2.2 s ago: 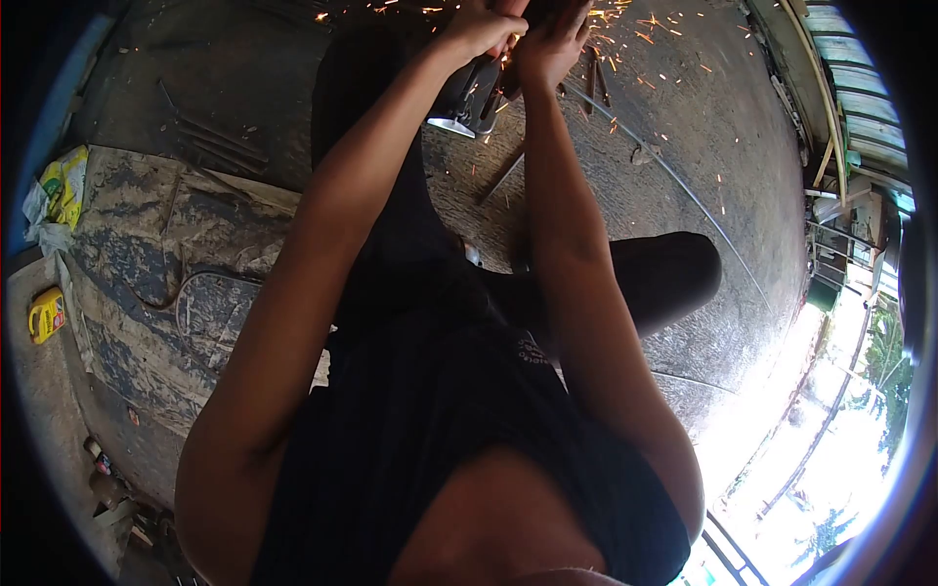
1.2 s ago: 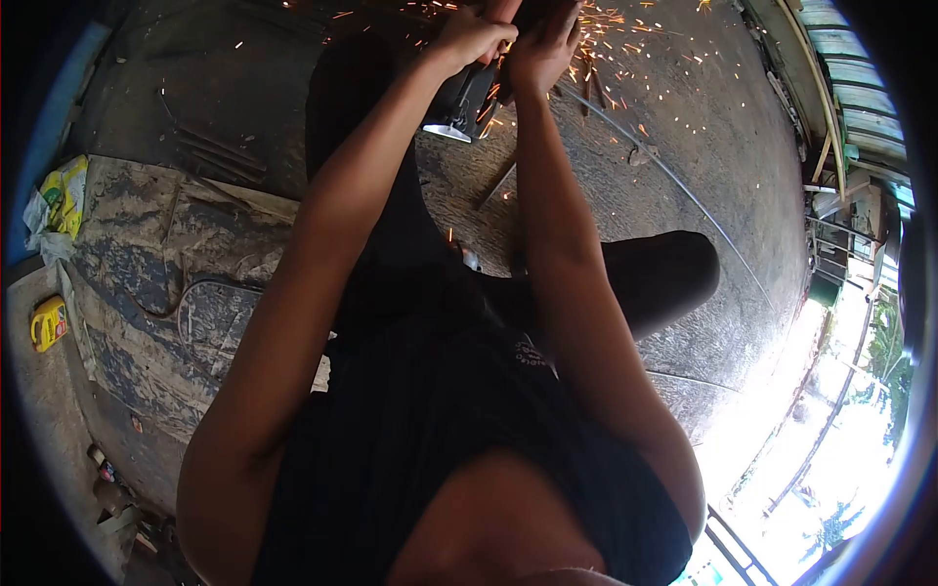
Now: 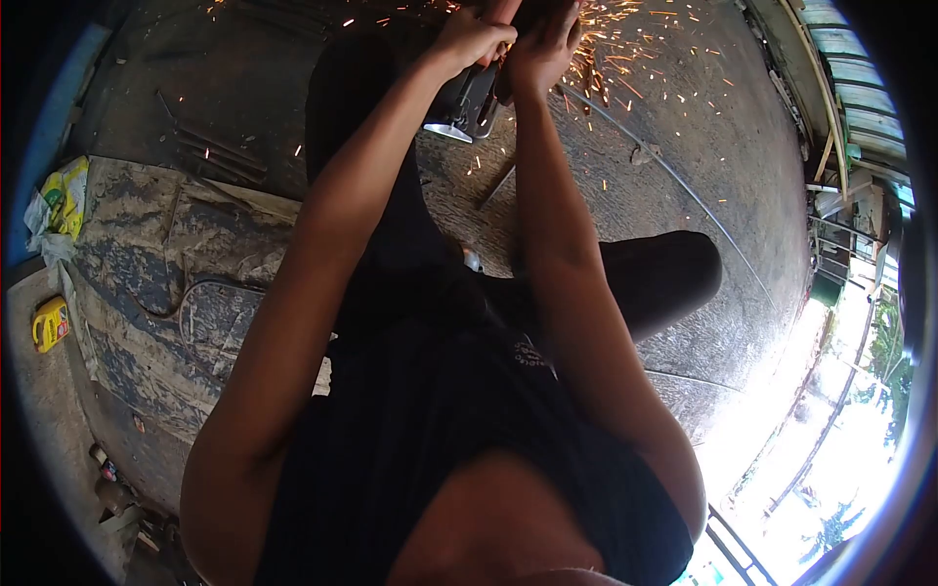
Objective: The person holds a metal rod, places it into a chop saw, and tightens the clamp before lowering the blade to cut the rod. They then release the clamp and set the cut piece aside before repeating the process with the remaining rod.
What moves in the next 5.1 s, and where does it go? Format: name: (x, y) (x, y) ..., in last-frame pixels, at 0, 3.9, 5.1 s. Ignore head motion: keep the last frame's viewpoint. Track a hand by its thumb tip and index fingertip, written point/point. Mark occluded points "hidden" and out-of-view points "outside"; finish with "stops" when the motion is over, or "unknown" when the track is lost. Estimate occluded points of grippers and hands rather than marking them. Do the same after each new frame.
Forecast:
left hand: (519, 32)/(509, 38) outside (366, 125)/(363, 99)
right hand: (535, 28)/outside (464, 149)/(460, 148) (459, 161)/(483, 164)

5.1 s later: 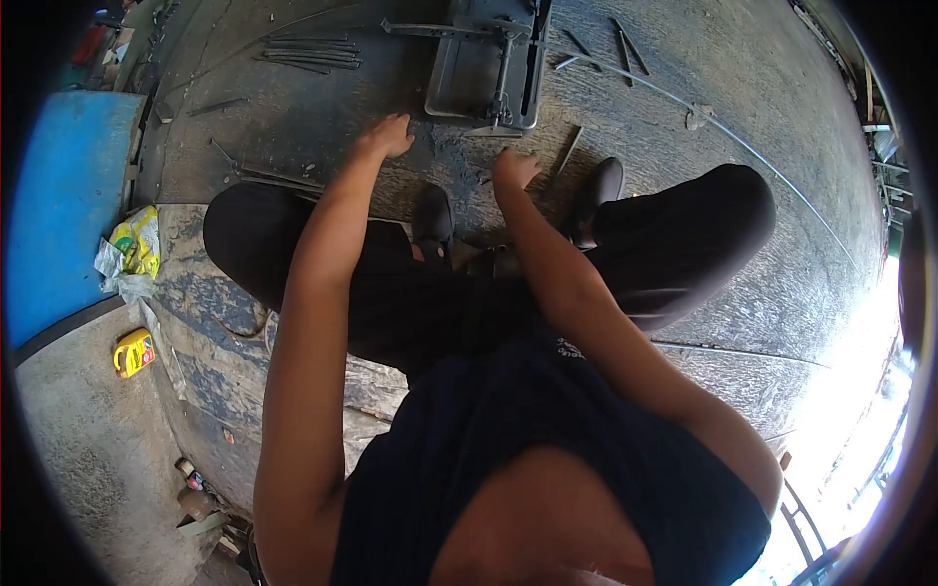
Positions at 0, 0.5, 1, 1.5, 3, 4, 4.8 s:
straight metal rod: (437, 29) (437, 29) (437, 29) (436, 27) (404, 47) (573, 120) (569, 126)
left hand: (410, 136)/(403, 112) (414, 135)/(407, 115) (400, 120)/(397, 101) (385, 69)/(380, 51) (318, 37)/(313, 28) outside outside
right hand: (510, 155)/(535, 153) (493, 152)/(519, 147) (452, 138)/(454, 127) (426, 41)/(434, 39) (406, 62)/(410, 46) (581, 100)/(570, 97) (577, 99)/(556, 102)

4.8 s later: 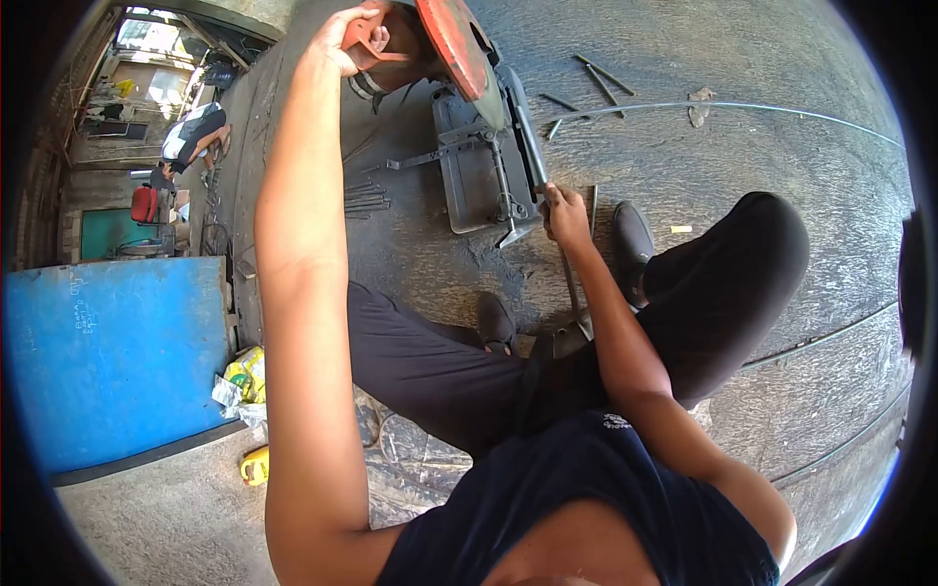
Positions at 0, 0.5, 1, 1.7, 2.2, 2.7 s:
red chop saw: (434, 51) (427, 56) (431, 63) stops
straight metal rod: (554, 212) (549, 217) (541, 195) stops

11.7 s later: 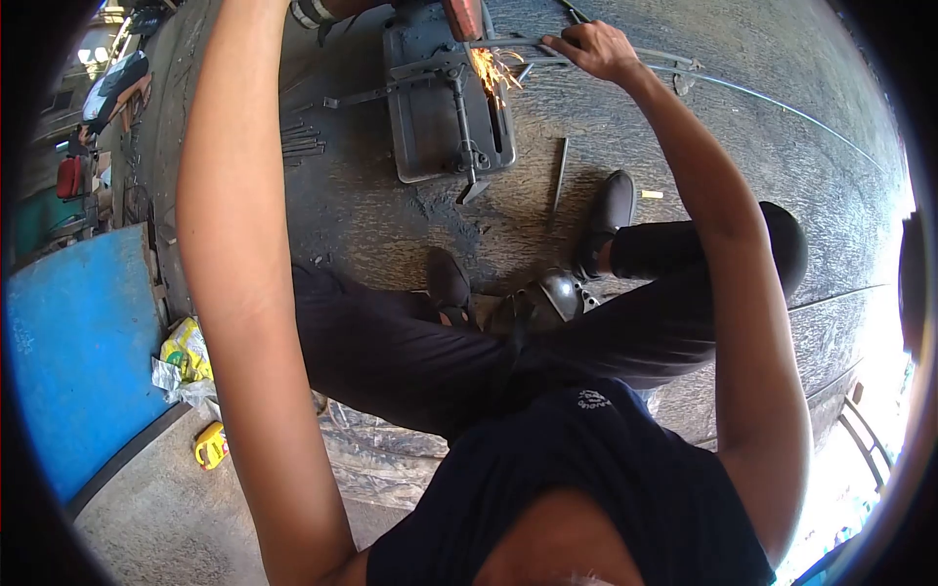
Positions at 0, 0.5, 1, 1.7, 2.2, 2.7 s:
red chop saw: hidden hidden (439, 1) outside stops
straight metal rod: hidden hidden (595, 64) (640, 71) (678, 83) (622, 89)

